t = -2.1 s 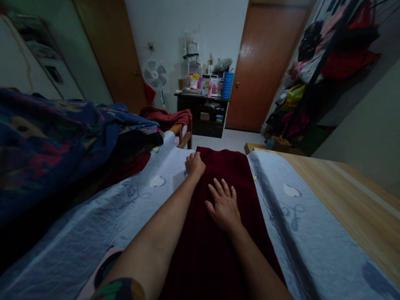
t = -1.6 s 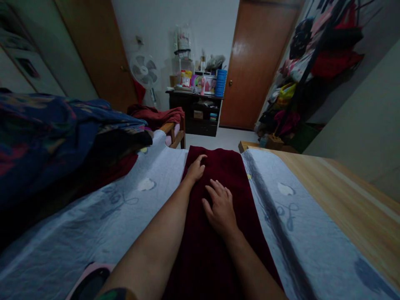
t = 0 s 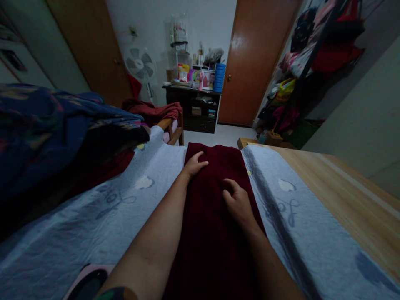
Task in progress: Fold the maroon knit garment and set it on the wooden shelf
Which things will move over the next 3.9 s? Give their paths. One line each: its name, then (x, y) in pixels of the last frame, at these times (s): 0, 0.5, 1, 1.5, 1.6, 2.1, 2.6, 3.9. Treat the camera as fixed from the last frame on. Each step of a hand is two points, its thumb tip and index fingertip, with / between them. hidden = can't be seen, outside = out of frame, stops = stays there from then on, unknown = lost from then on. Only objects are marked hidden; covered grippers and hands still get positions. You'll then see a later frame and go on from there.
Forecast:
left hand: (207, 163)/(204, 152) (206, 163)/(208, 153) (207, 165)/(207, 151) (206, 163)/(211, 155) (204, 164)/(211, 154) (205, 163)/(208, 152) (212, 163)/(208, 154) (214, 166)/(209, 158)
right hand: (226, 190)/(222, 180) (223, 190)/(223, 189) (226, 192)/(226, 189) (226, 192)/(226, 189) (226, 192)/(226, 189) (226, 193)/(226, 189) (225, 193)/(225, 190) (226, 192)/(225, 183)

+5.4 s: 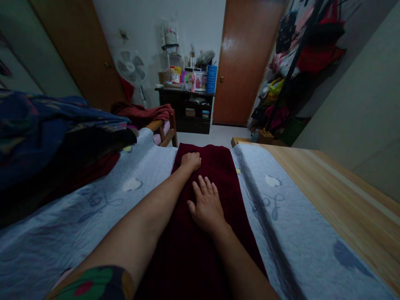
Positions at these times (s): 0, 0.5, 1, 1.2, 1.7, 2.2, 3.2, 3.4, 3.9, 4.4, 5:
left hand: (201, 159)/(197, 158) (199, 160)/(200, 154) (200, 160)/(200, 153) (198, 159)/(200, 153) (198, 174)/(202, 170) (196, 184)/(199, 176) (202, 189)/(199, 175) (202, 189)/(198, 175) (203, 192)/(188, 170) (203, 192)/(187, 170) (190, 184)/(189, 172)

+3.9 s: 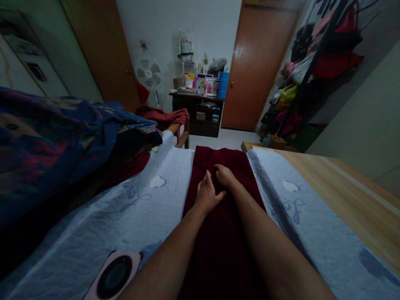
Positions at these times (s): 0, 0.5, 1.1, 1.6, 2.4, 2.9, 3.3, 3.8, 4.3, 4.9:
maroon knit garment: (223, 214) (222, 213) (221, 211) (221, 210) (222, 207) stops
left hand: (223, 192)/(209, 171) (223, 192)/(208, 171) (211, 184)/(209, 173) (212, 186)/(208, 176) (212, 185)/(206, 176) (211, 186)/(201, 177) stops
right hand: (215, 170)/(213, 165) (208, 172)/(212, 171) (215, 164)/(214, 163) (209, 163)/(209, 159) (199, 161)/(194, 155) (195, 162)/(197, 154) (195, 159)/(198, 152) (195, 158)/(204, 149) (204, 152)/(202, 146) (194, 160)/(196, 154)

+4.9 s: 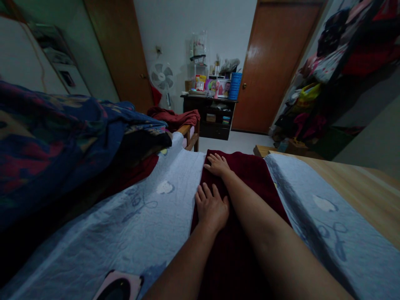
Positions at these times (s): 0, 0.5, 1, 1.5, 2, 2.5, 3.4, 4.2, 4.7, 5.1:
left hand: (224, 197)/(213, 185) (224, 196)/(213, 185) (225, 197)/(213, 185) (224, 197)/(213, 184) (225, 197)/(217, 184) (225, 197)/(217, 184) (225, 197)/(217, 184) (228, 196)/(227, 181) (241, 204)/(239, 188) (240, 204)/(239, 188)
right hand: (204, 165)/(207, 158) (208, 164)/(207, 157) (200, 174)/(207, 157) (206, 164)/(207, 159) (206, 163)/(208, 154) (215, 161)/(213, 154) (213, 162)/(213, 159) (236, 170)/(235, 163) (245, 170)/(248, 161) (253, 168)/(259, 162)

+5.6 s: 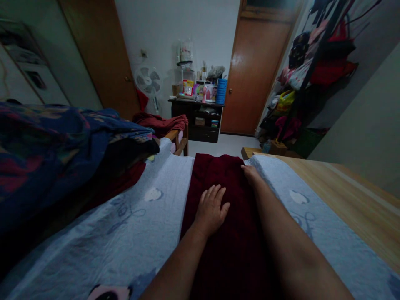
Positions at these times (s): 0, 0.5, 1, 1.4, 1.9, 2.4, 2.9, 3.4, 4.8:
left hand: (227, 204)/(225, 189) (226, 203)/(225, 189) (225, 203)/(225, 189) (225, 203)/(225, 189) (225, 203)/(225, 190) (236, 177)/(233, 175) (234, 178)/(231, 178) (229, 170)/(229, 175) (239, 169)/(240, 168)

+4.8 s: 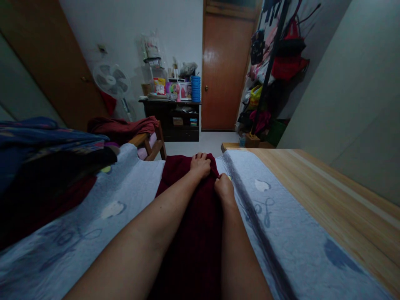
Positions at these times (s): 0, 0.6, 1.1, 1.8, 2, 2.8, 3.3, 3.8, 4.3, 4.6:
maroon knit garment: (189, 222) (189, 222) (188, 223) (189, 222) (188, 222) (191, 232) (190, 250) (191, 271) (190, 277) (192, 283)
left hand: (209, 167)/(211, 166) (205, 165)/(208, 157) (212, 178)/(215, 171) (213, 174)/(215, 168) (213, 177)/(214, 171) unknown
right hand: (218, 180)/(218, 178) (213, 179)/(211, 177) (214, 178)/(216, 176) (215, 180)/(215, 177) (215, 180)/(217, 177) (210, 182)/(216, 174) (197, 219)/(201, 199) (204, 268)/(204, 238) (211, 268)/(209, 242) (247, 278)/(243, 252)

